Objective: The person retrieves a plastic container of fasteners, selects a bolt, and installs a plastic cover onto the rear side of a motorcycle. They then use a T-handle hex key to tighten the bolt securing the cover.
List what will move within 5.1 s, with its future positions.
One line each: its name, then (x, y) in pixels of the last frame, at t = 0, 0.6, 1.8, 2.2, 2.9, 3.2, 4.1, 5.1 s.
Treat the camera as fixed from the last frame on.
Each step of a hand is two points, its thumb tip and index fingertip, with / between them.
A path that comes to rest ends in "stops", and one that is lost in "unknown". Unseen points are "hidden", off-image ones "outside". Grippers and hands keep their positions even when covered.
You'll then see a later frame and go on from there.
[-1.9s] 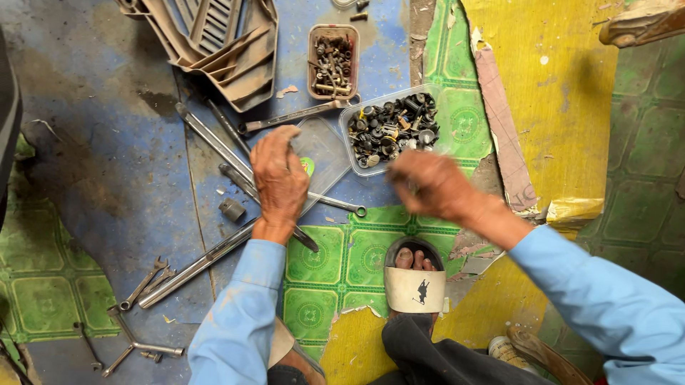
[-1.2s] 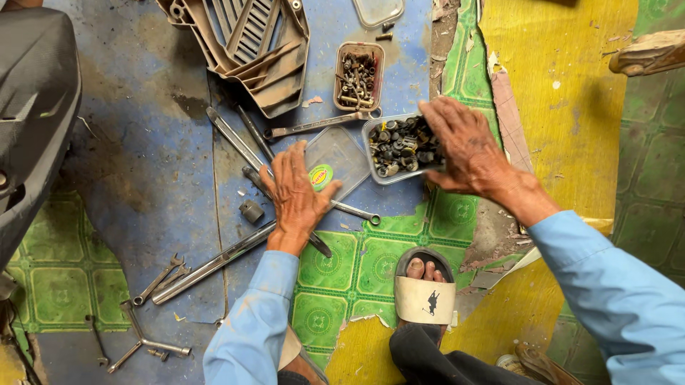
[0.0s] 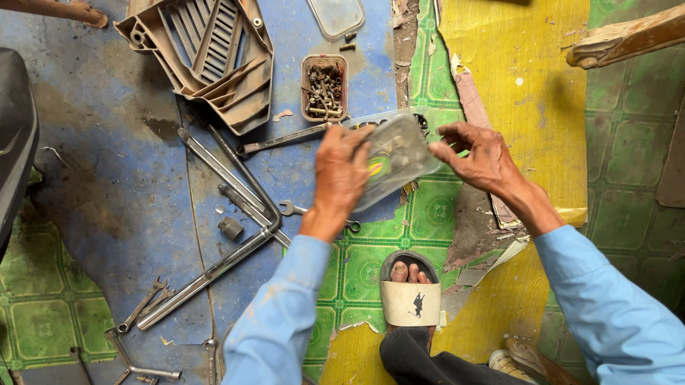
clear plastic tub of black fasteners: (400, 139) (393, 156) (474, 60) (476, 29) stops
clear lid with green sticker: (387, 160) (392, 150) (475, 53) (475, 24) stops
small brown tub of bolts: (324, 89) (324, 89) (324, 89) (324, 89) (326, 79) (331, 74) (328, 66) (328, 66)
left hand: (367, 144)/(372, 127) (354, 163)/(343, 156) (397, 147)/(382, 126) (359, 167)/(346, 152) (330, 171)/(302, 134) stops
right hand: (432, 147)/(440, 131) (439, 142)/(442, 142) (513, 61)/(500, 65) (513, 64)/(540, 53) (353, 114)/(327, 103) (362, 91)/(339, 63) (342, 112)/(334, 65) (296, 42)/(269, 9)

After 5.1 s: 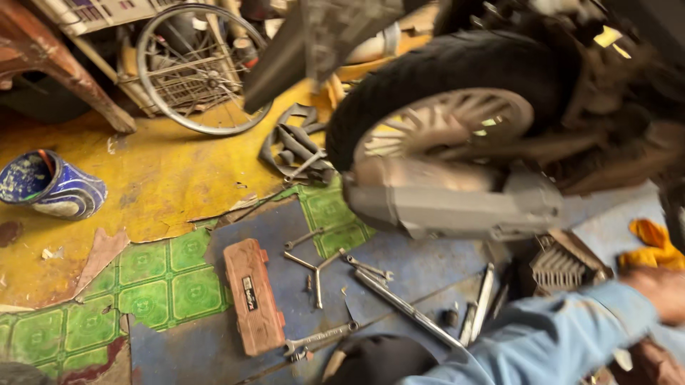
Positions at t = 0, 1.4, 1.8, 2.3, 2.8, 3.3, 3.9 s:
right hand: (606, 350)/(613, 328) (536, 313)/(531, 291) outside outside outside/(462, 381) (501, 327)/(496, 320) (550, 279)/(541, 268)

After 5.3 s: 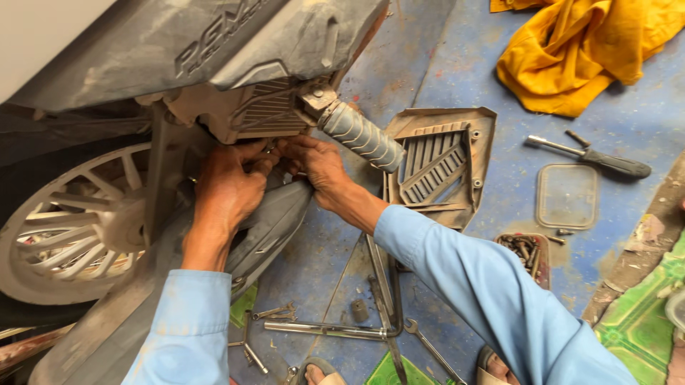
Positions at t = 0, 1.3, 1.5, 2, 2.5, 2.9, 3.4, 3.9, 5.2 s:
left hand: (272, 161)/(268, 141) (264, 170)/(268, 140) (267, 168)/(268, 139) (268, 167)/(268, 137) (284, 137)/(278, 139) (275, 112)/(274, 152) (282, 125)/(267, 148) (354, 207)/(342, 205) unknown
right hand: (277, 140)/(272, 136) (351, 30)/(349, 33) (354, 33)/(356, 37) (370, 27)/(360, 33) (421, 101)/(410, 94) (439, 126)/(432, 118) (450, 126)/(445, 119) (528, 147)/(525, 141) (599, 200)/(594, 191)

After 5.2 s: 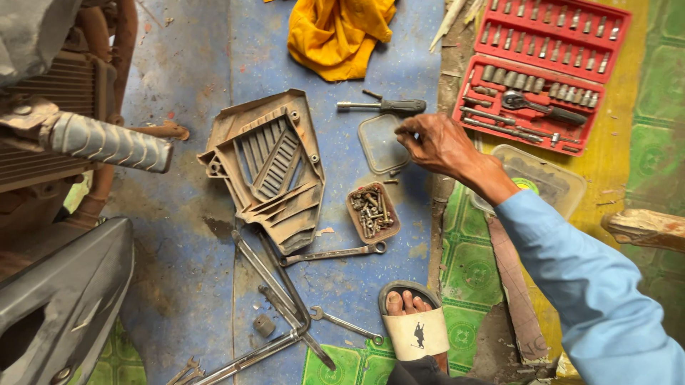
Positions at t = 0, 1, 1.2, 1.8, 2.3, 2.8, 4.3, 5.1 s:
dusty vented plastic cover: (270, 169) (270, 169) (270, 169) (267, 168) (259, 167) (241, 178) (172, 160) (135, 140)
right hand: (402, 137)/(398, 132) (401, 117)/(397, 106) (398, 115)/(392, 94) (399, 114)/(393, 103) (349, 109)/(341, 95) (294, 106)/(290, 103) (210, 119)/(207, 106) (188, 97)/(188, 93)

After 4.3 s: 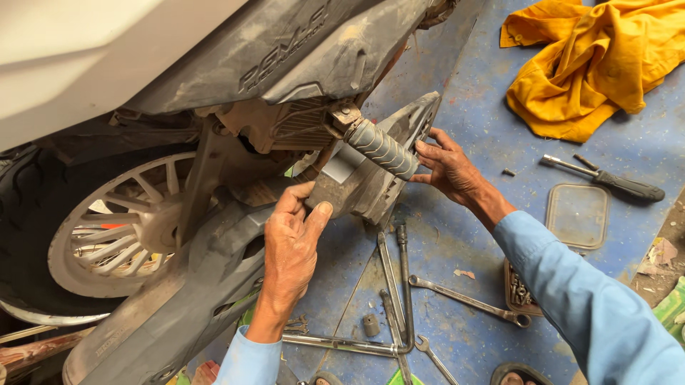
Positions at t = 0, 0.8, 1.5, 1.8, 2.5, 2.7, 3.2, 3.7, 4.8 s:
dusty vented plastic cover: (375, 166) (356, 143) (331, 139) (324, 136) (308, 136) (307, 137) (282, 140) (285, 136) (300, 137)
left hand: (329, 206)/(325, 184) (308, 168)/(293, 142) (285, 171)/(248, 139) (275, 169)/(236, 136) (256, 156)/(214, 118) (254, 157)/(214, 121) (228, 148)/(181, 117) (238, 137)/(176, 107) (255, 149)/(211, 104)
right hand: (420, 144)/(415, 129) (411, 121)/(405, 115) (393, 121)/(385, 113) (389, 116)/(381, 108) (383, 116)/(374, 110) (383, 116)/(375, 111) (377, 92)/(378, 89) (343, 147)/(357, 81) (459, 131)/(457, 123)

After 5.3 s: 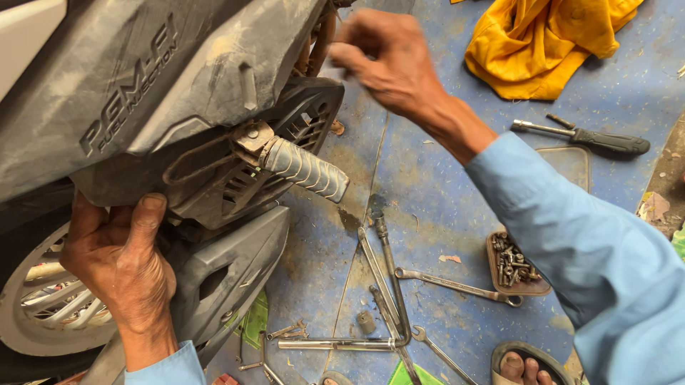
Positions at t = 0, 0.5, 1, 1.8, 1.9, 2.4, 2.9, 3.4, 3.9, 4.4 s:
dusty vented plastic cover: (219, 171) (215, 172) (216, 173) (215, 171) (217, 169) (212, 174) (223, 168) (208, 173) (237, 152) (224, 152)
left hand: (160, 195)/(115, 163) (162, 195)/(115, 160) (161, 197)/(111, 161) (164, 191)/(105, 153) (165, 191)/(104, 155) (138, 268)/(114, 251) (253, 345)/(213, 294) (176, 206)/(62, 184) (167, 172)/(88, 151) (172, 182)/(88, 159)
right hand: (338, 52)/(344, 55) (267, 60)/(275, 30) (273, 61)/(275, 32) (282, 63)/(266, 42) (284, 65)/(266, 50) (285, 95)/(267, 79) (277, 64)/(270, 37) (282, 69)/(280, 49) (293, 44)/(293, 21) (291, 47)/(303, 19)

